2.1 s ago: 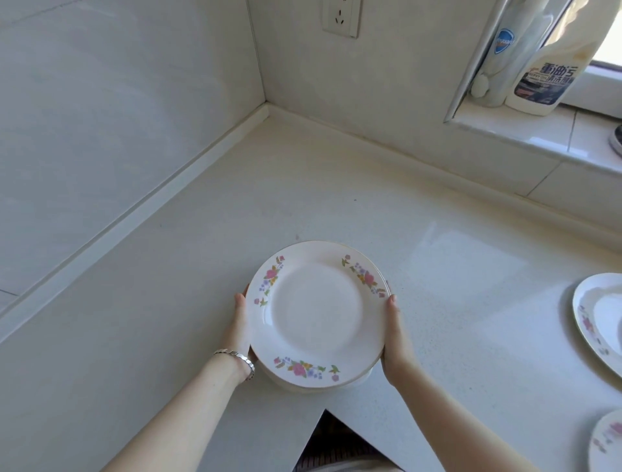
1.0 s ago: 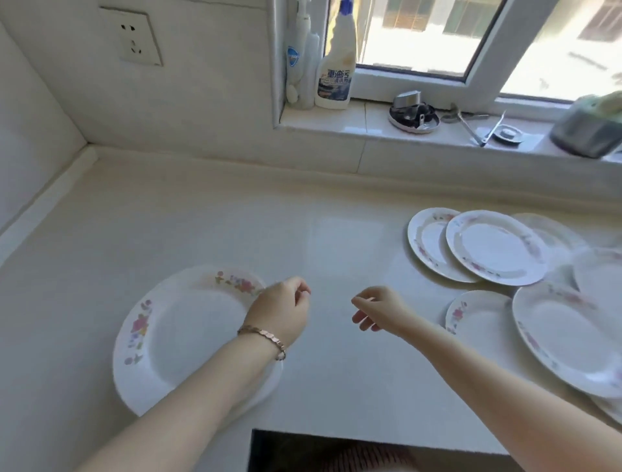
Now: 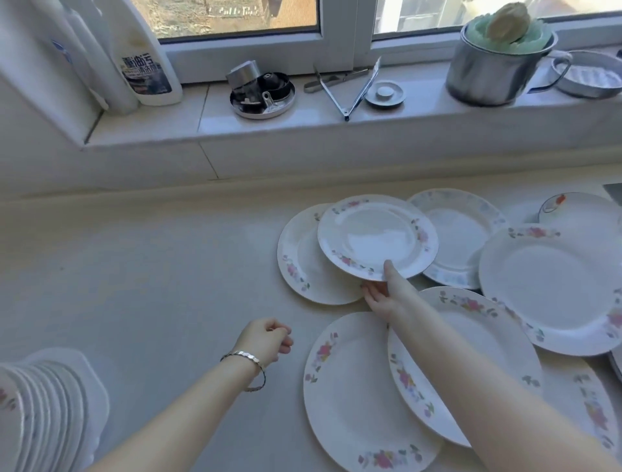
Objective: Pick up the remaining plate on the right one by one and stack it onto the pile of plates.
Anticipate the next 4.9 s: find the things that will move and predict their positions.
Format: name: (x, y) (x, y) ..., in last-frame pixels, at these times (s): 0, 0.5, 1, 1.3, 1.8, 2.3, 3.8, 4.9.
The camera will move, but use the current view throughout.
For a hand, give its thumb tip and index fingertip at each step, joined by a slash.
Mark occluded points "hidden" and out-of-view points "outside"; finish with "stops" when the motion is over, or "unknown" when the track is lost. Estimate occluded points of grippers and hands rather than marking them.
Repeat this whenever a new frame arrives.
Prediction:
white plate with pink flowers: (377, 236) (381, 238) (345, 227) (212, 254) (31, 332) (20, 341) outside outside
white plate with pink flowers: (319, 256) (320, 255) (251, 264) (84, 337) outside outside hidden hidden
left hand: (280, 332)/(291, 334) (314, 285)/(312, 286) (204, 303)/(202, 297) outside outside outside outside (168, 387)/(185, 387)
right hand: (378, 259)/(376, 270) (393, 266)/(396, 259) (359, 268)/(360, 256) (224, 299)/(218, 289) (46, 373)/(44, 358) (39, 372)/(43, 356) outside/(40, 370) (212, 399)/(219, 381)

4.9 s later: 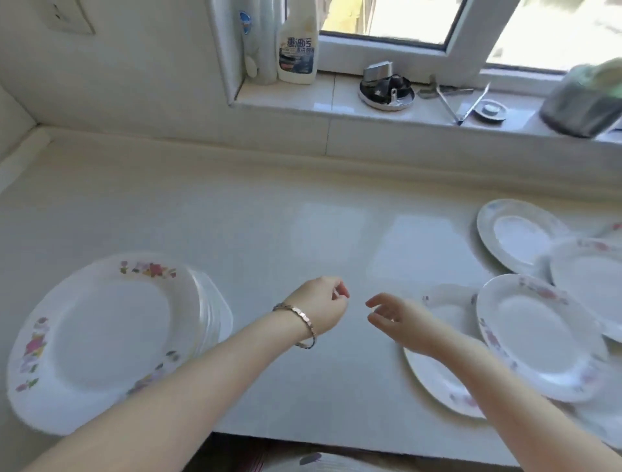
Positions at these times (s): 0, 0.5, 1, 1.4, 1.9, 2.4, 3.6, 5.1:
white plate with pink flowers: (457, 350) (463, 353) (479, 353) (482, 346) (282, 295) (98, 349) (111, 339) hidden
white plate with pink flowers: (541, 336) (550, 338) (547, 338) (541, 309) (391, 259) (217, 290) (168, 307) (107, 335)
left hand: (338, 295)/(347, 299) (423, 330)/(400, 324) (423, 322)/(428, 338) (422, 304)/(428, 316) (182, 266)/(196, 278) outside/(3, 360) (38, 330)/(29, 314) (11, 327)/(33, 310)
right hand: (368, 314)/(363, 306) (603, 345)/(612, 345) (601, 342)/(598, 356) (589, 321)/(580, 329) (439, 256)/(437, 271) (284, 257)/(284, 275) (235, 259)/(236, 272) (188, 269)/(183, 262)

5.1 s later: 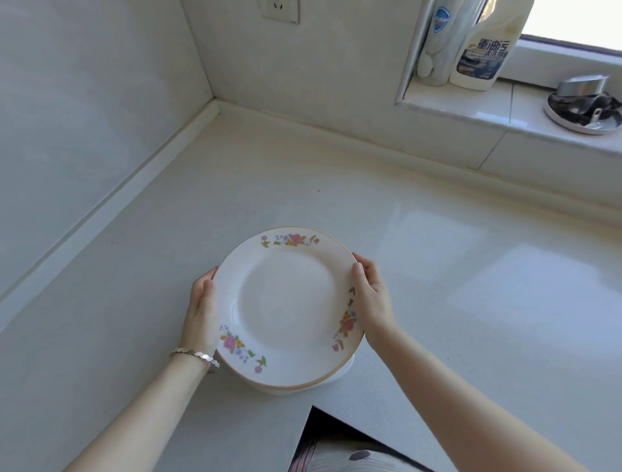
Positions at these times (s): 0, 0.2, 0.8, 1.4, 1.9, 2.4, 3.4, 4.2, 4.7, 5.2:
white plate with pink flowers: (289, 307) (294, 306) (378, 300) (378, 300) (378, 300) (378, 300) (378, 300) hidden hidden hidden
white plate with blue flowers: outside outside outside outside outside outside (436, 295) (285, 299) (287, 303) (277, 306)
white plate with pink flowers: outside outside outside outside outside outside (570, 271) (410, 238) (402, 245) (330, 281)
left hand: (212, 275)/(221, 264) (255, 253)/(244, 240) outside outside outside outside (357, 256)/(377, 278) (216, 271)/(206, 301) (218, 285)/(215, 267) (217, 289)/(208, 267)
right hand: (353, 263)/(345, 254) (353, 262)/(350, 260) outside outside outside outside outside (452, 268)/(451, 246) (446, 270)/(442, 248) (383, 282)/(381, 274)

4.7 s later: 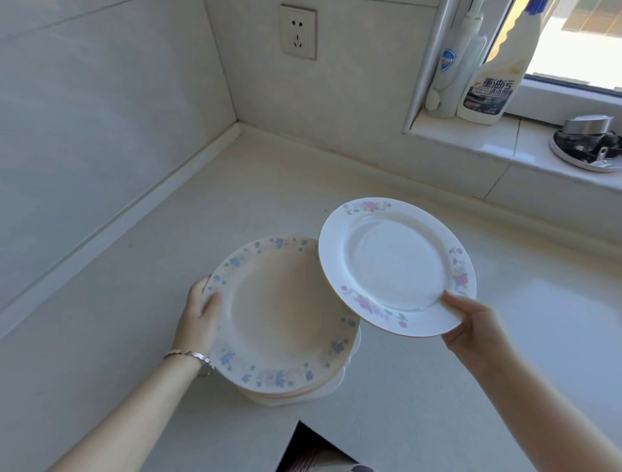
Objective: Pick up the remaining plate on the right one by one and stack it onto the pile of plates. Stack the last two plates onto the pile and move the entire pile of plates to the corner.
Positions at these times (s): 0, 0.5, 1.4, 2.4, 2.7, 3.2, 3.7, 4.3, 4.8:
white plate with pink flowers: (397, 267) (323, 297) (287, 311) (260, 295) (260, 295) (260, 295) (260, 295) (260, 295) hidden
white plate with pink flowers: outside outside outside outside outside outside outside outside (327, 303)
blue-rimmed plate with orange flowers: outside outside outside outside outside outside outside outside (472, 264)
left hand: (217, 291)/(217, 274) (216, 295)/(210, 274) (209, 288)/(212, 275) (472, 329)/(466, 339) outside outside outside (567, 347)/(582, 368) (241, 269)/(243, 283)
right hand: (435, 294)/(432, 271) (372, 301)/(370, 292) (340, 272)/(358, 250) (522, 357)/(514, 369) outside outside outside outside (485, 318)/(482, 315)

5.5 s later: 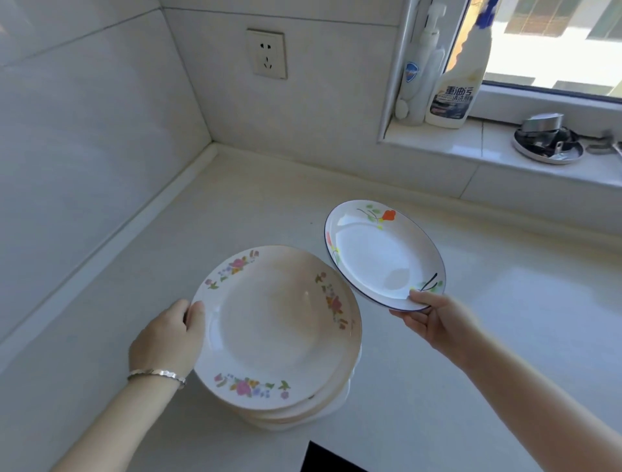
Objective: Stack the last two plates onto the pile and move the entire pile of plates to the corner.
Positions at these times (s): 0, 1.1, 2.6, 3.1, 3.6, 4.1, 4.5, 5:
white plate with pink flowers: (275, 327) (277, 350) stops
blue-rimmed plate with orange flowers: (385, 255) (285, 317) hidden hidden hidden hidden (282, 324) (282, 324)
blue-rimmed plate with orange flowers: outside outside outside outside outside outside (476, 303) (276, 301)
left hand: (193, 300)/(184, 327) (216, 304)/(211, 287) outside outside outside outside (407, 264)/(407, 302) (193, 278)/(195, 312)
right hand: (403, 294)/(398, 291) (334, 325)/(327, 313) outside outside outside outside (560, 296)/(535, 276) (339, 280)/(329, 262)

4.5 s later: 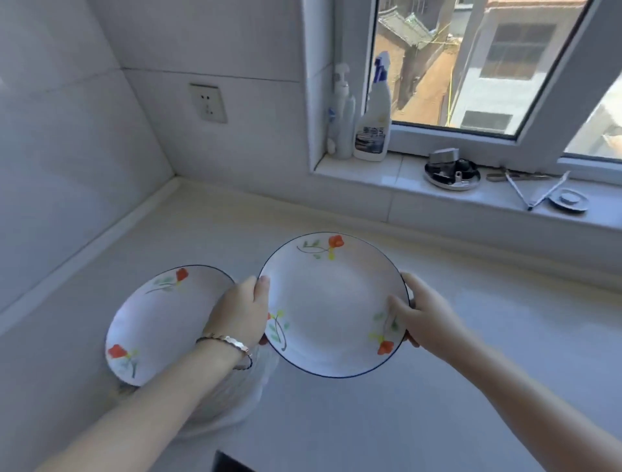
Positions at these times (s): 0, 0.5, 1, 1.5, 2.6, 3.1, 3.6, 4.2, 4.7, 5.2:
stack of white plates: (194, 365) (194, 365) (194, 365) (194, 365) hidden (198, 297) (194, 245) (206, 244) (199, 232) (188, 209)
white plate with pink flowers: (141, 345) (141, 345) (141, 345) (141, 345) hidden (145, 262) (154, 209) (171, 212) (163, 199) (159, 178)
blue-rimmed plate with orange flowers: (332, 304) (154, 306) (174, 324) (181, 324) hidden (179, 263) (174, 204) (189, 202) (180, 190) (168, 166)
left hand: (260, 269)/(259, 301) (90, 287)/(86, 316) (104, 307)/(93, 332) (100, 302)/(109, 288) unknown
right hand: (392, 294)/(378, 279) (217, 287)/(218, 273) (231, 303)/(233, 293) (224, 275)/(230, 271) unknown

